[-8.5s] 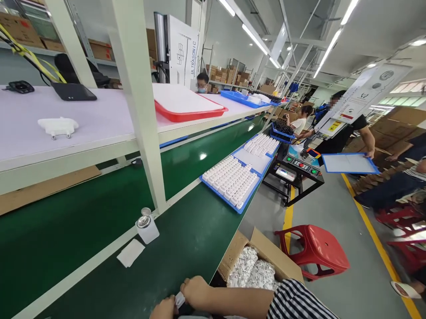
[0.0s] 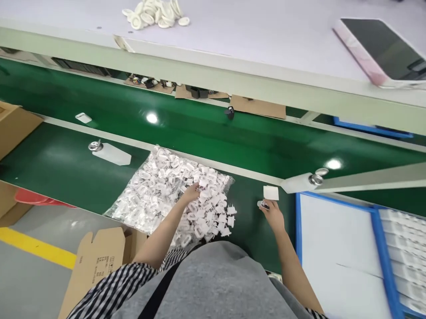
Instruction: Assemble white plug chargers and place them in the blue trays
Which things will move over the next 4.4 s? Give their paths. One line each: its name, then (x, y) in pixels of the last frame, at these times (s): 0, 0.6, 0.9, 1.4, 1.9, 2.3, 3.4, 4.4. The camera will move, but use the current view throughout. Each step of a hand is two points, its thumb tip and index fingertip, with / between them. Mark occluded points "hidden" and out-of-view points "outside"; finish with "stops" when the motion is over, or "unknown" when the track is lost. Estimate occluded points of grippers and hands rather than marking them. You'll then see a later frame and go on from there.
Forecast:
white charger body: (263, 205) (285, 227) (285, 227) (278, 222) (280, 222) (281, 223) (284, 224) (261, 241)
left hand: (205, 189)/(202, 186) (227, 200)/(228, 200) (235, 206)/(239, 196) (279, 225)/(282, 222) (282, 227)/(281, 220) (282, 227)/(282, 220) (284, 228)/(285, 227) (258, 245)/(258, 239)
right hand: (261, 205)/(261, 199) (293, 244)/(292, 232) (285, 243)/(280, 232) (285, 230)/(282, 220) (290, 225)/(284, 222) (293, 229)/(285, 223) (286, 227)/(283, 225) (269, 245)/(265, 239)

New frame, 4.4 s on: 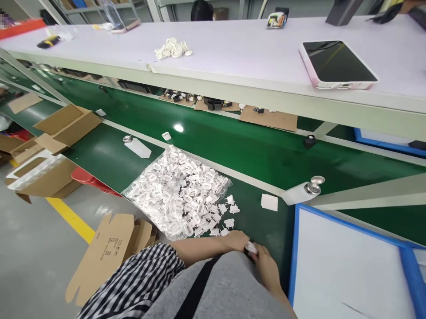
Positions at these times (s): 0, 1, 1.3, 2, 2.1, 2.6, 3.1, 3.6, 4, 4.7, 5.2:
white charger body: (251, 248) (281, 226) stops
white charger body: (166, 136) (166, 136) (175, 127) (249, 224) (251, 227) (252, 234) (254, 235) (255, 234) (255, 232) (268, 238) (270, 239)
white two-pin plug cap: hidden (232, 201) (238, 213) (263, 230) (259, 232) (253, 232) (253, 232) hidden hidden hidden hidden
white two-pin plug cap: hidden hidden hidden (235, 209) (235, 209) (235, 209) (235, 209) (235, 209) (235, 209) (235, 210) (249, 231)
right hand: (255, 249)/(253, 244) (236, 198)/(237, 199) (239, 211)/(240, 211) (262, 231)/(262, 227) (260, 234)/(258, 229) (254, 234)/(251, 229) (255, 237)/(252, 228) (256, 237)/(253, 229) (257, 235)/(253, 230) (270, 242)/(272, 234) (246, 237)/(246, 236)

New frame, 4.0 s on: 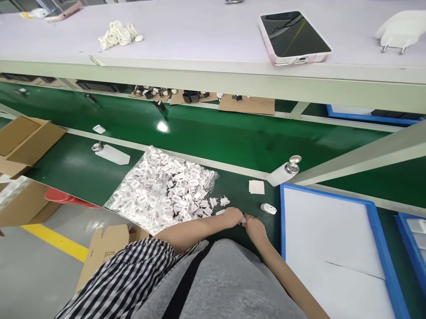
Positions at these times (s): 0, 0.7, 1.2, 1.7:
white charger body: (244, 220) (258, 220) (263, 217) (263, 217)
white two-pin plug cap: (224, 201) (225, 201) (240, 219) hidden
left hand: (237, 220)/(238, 219) (222, 206)/(224, 201) (234, 225)/(233, 221) (225, 233)/(228, 227)
right hand: (246, 222)/(242, 218) (259, 226)/(260, 218) (235, 227)/(236, 225) unknown

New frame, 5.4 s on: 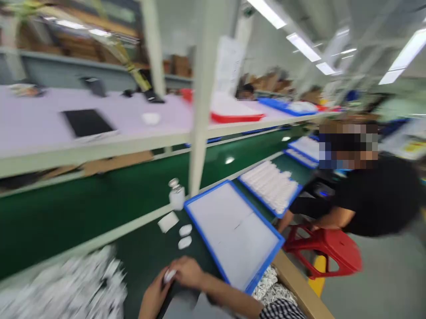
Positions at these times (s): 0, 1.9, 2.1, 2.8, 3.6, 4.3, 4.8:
white charger body: (186, 230) (186, 230) (186, 230) (186, 230) (189, 204) stops
white charger body: (185, 242) (185, 242) (185, 242) (185, 242) (192, 209) stops
white charger body: (169, 276) hidden (163, 280) (186, 249) (194, 211) stops

